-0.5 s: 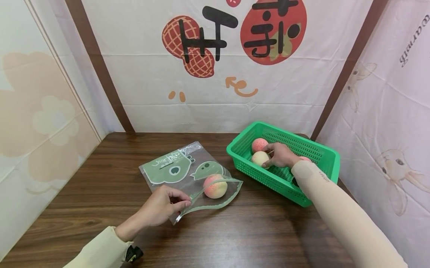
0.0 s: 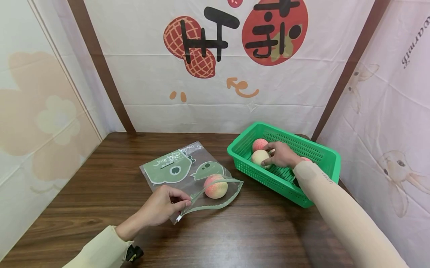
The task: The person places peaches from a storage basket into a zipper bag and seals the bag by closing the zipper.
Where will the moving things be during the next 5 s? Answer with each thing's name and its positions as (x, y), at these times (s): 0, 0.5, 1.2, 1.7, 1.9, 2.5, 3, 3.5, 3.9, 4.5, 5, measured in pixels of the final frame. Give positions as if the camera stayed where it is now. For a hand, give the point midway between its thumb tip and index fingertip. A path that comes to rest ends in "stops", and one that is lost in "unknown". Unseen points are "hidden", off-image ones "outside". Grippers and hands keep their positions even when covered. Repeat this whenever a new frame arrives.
pale yellow peach: (261, 159) (260, 149) (259, 142) (252, 146) (248, 150) (238, 169) (231, 187) (222, 199) (215, 200) (209, 198) (206, 195)
right hand: (253, 157) (254, 147) (253, 139) (248, 144) (244, 149) (234, 166) (226, 185) (217, 196) (210, 198) (203, 197) (199, 194)

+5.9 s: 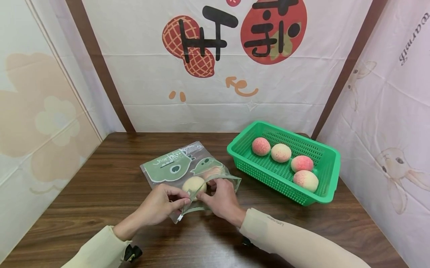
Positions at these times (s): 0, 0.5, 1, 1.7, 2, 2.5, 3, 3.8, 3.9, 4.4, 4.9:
right hand: (193, 189) (199, 190) (207, 188) (224, 161) (231, 149) (244, 131) (258, 123) (268, 134) (269, 136) (269, 142) (269, 145)

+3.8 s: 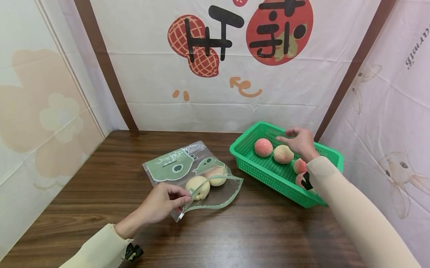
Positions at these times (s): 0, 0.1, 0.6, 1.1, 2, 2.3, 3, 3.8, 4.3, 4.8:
yellow peach with pink speckles: (284, 154) (284, 154) (284, 154) (283, 154) (283, 154) (282, 154) (280, 151) (277, 137) (271, 138) (264, 143)
right hand: (272, 136) (272, 137) (272, 143) (272, 147) (275, 151) unknown

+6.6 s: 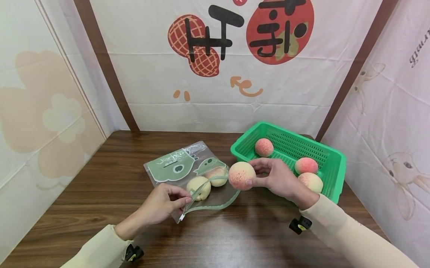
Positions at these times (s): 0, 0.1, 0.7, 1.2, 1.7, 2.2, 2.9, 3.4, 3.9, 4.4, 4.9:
yellow peach with pink speckles: (242, 176) (241, 177) (235, 188) (227, 196) (216, 199) (208, 198) (196, 190) (193, 189) stops
right hand: (238, 173) (237, 175) (230, 186) (222, 194) (212, 197) (203, 195) (189, 192) (187, 191) (191, 194) (200, 194) (210, 195)

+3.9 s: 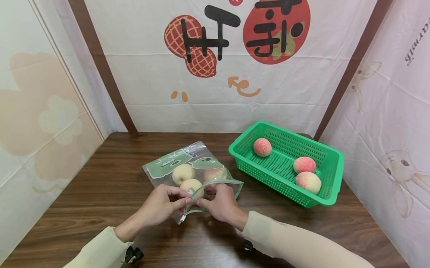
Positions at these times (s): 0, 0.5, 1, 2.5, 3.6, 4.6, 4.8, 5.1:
right hand: (189, 195) (198, 195) (209, 196) (236, 160) (252, 130) (255, 135) (255, 137) (254, 139)

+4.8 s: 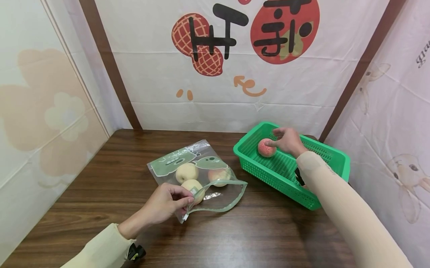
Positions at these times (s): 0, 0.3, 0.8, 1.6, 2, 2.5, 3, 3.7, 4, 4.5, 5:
pink peach: (267, 147) (267, 147) (266, 148) (266, 148) (265, 150) (264, 147) (267, 139) (266, 140) (261, 142) (254, 149) (246, 163)
right hand: (260, 137) (260, 139) (259, 140) (259, 144) (257, 148) (257, 143) (261, 136) (261, 137) (257, 140) (250, 146) (242, 159)

